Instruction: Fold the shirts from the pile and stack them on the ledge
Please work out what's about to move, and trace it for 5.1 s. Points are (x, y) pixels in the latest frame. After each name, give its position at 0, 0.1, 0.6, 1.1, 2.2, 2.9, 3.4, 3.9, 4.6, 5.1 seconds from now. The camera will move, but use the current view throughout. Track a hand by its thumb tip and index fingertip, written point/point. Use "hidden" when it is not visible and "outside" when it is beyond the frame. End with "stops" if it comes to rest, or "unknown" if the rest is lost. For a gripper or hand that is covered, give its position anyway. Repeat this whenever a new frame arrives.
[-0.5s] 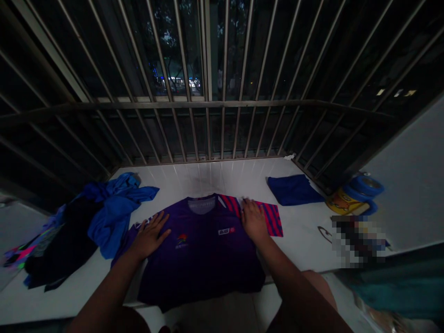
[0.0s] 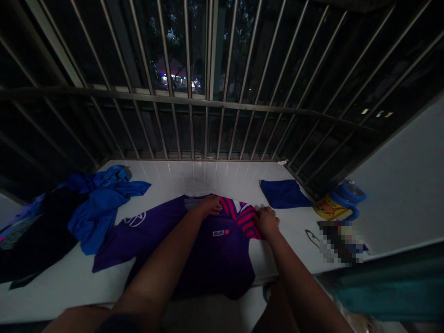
purple jersey with pink striped sleeve: (201, 248) (204, 245) (206, 241) (205, 246) (190, 246) (187, 252) (182, 257) (183, 247) (167, 254) (192, 249)
left hand: (221, 196)/(220, 200) (219, 194)/(220, 198) (214, 190)/(216, 195) (224, 200)/(214, 189) (142, 227)/(148, 213) (159, 267)/(166, 247) (162, 264)/(170, 241) (143, 256)/(154, 242) (141, 251)/(147, 250) (148, 250)/(158, 248)
right hand: (255, 213)/(259, 213) (257, 212)/(260, 212) (248, 224)/(245, 225) (246, 241)/(245, 244) (206, 256)/(201, 248) (205, 268)/(202, 243) (199, 252)/(187, 243) (194, 264)/(188, 258) (181, 201)/(183, 200) (171, 290)/(169, 270)

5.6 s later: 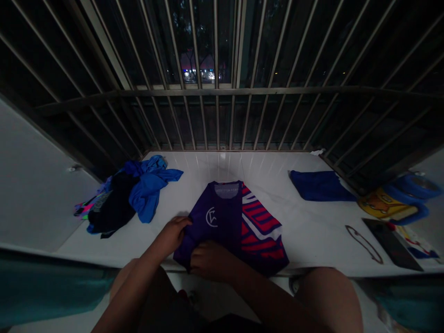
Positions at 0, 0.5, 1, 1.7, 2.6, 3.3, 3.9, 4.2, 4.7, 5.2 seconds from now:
purple jersey with pink striped sleeve: (229, 228) (227, 227) (226, 227) (222, 229) (222, 228) (222, 229) (228, 229) (226, 226) (227, 227) (227, 238)
left hand: (179, 230)/(195, 223) (213, 196)/(214, 189) (215, 193)/(215, 184) (266, 255)/(264, 241) (251, 226)/(251, 232) (270, 266)/(274, 248) (214, 208)/(219, 209) (211, 183)/(207, 186) (206, 203)/(204, 203) (202, 226)/(205, 219)
right hand: (192, 265)/(195, 262) (246, 232)/(246, 227) (250, 242)/(246, 239) (277, 248)/(276, 247) (278, 232)/(278, 233) (284, 227)/(281, 226) (268, 216)/(267, 212) (244, 184)/(247, 184) (250, 201)/(247, 201) (252, 229)/(250, 222)

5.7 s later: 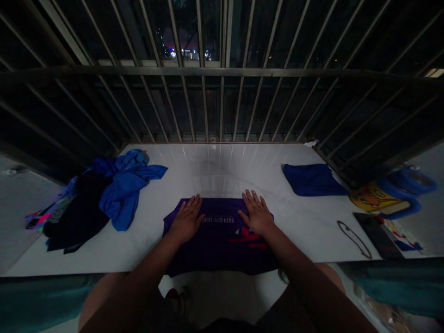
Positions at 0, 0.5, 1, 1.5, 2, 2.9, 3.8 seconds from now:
purple jersey with pink striped sleeve: (219, 234) (221, 228) (219, 224) (219, 235) (220, 236) stops
left hand: (201, 214)/(202, 199) (202, 190)/(202, 179) (193, 176)/(190, 176) (173, 229)/(178, 227) (178, 225)/(174, 217) (175, 209)/(172, 216) (180, 207)/(181, 200)
right hand: (238, 211)/(242, 194) (239, 187)/(240, 176) (247, 176)/(248, 175) (260, 232)/(251, 228) (253, 241)/(249, 230) (268, 207)/(268, 212) (266, 206)/(264, 196)

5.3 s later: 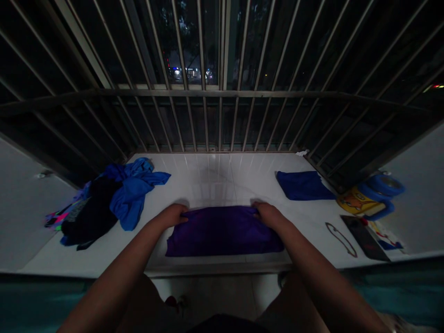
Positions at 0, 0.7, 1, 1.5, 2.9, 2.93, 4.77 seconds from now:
purple jersey with pink striped sleeve: (223, 231) (224, 231) (223, 230) (225, 230) (222, 229) (222, 229) (214, 224)
left hand: (189, 219)/(188, 215) (174, 255)/(183, 245) (185, 224)/(182, 220) (176, 221)/(173, 224) (179, 217)/(175, 220) (178, 217)/(175, 221) (191, 197)/(190, 209)
right hand: (254, 214)/(251, 206) (276, 252)/(265, 244) (267, 224)/(269, 218) (279, 213)/(277, 213) (272, 223)/(275, 224) (273, 223)/(275, 224) (181, 222)/(180, 219)

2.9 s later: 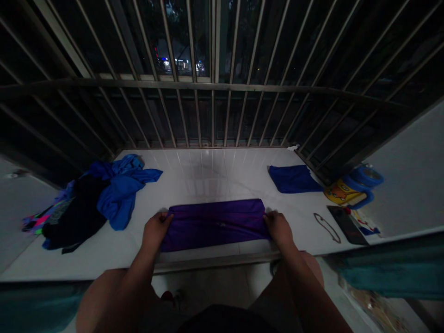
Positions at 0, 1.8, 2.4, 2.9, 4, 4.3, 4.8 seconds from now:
purple jersey with pink striped sleeve: (216, 224) (209, 220) (207, 220) (222, 220) (285, 184) (297, 181) (297, 181)
left hand: (171, 214)/(168, 219) (184, 194)/(183, 206) (186, 203)/(188, 200) (214, 267)/(220, 246) (213, 246)/(214, 248) (213, 248)/(215, 248) (202, 237)/(205, 237)
right hand: (265, 216)/(267, 217) (174, 220)/(173, 217) (192, 251)/(191, 238) (239, 224)/(242, 221) (284, 165)/(285, 164) unknown

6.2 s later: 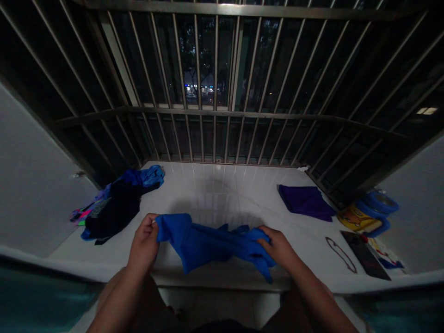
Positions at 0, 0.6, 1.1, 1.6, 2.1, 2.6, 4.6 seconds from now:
blue T-shirt with white print: (214, 244) (215, 229) (210, 235) (210, 235) (206, 237) (205, 239) hidden
left hand: (164, 216)/(162, 222) (157, 219)/(156, 218) (186, 255)/(186, 242) (162, 238)/(160, 244) (125, 236)/(126, 245) (145, 236)/(136, 228) unknown
right hand: (256, 236)/(253, 234) (275, 236)/(276, 238) (259, 262)/(254, 262) (257, 262)/(251, 262) (265, 257)/(262, 253) (260, 258)/(258, 247) unknown

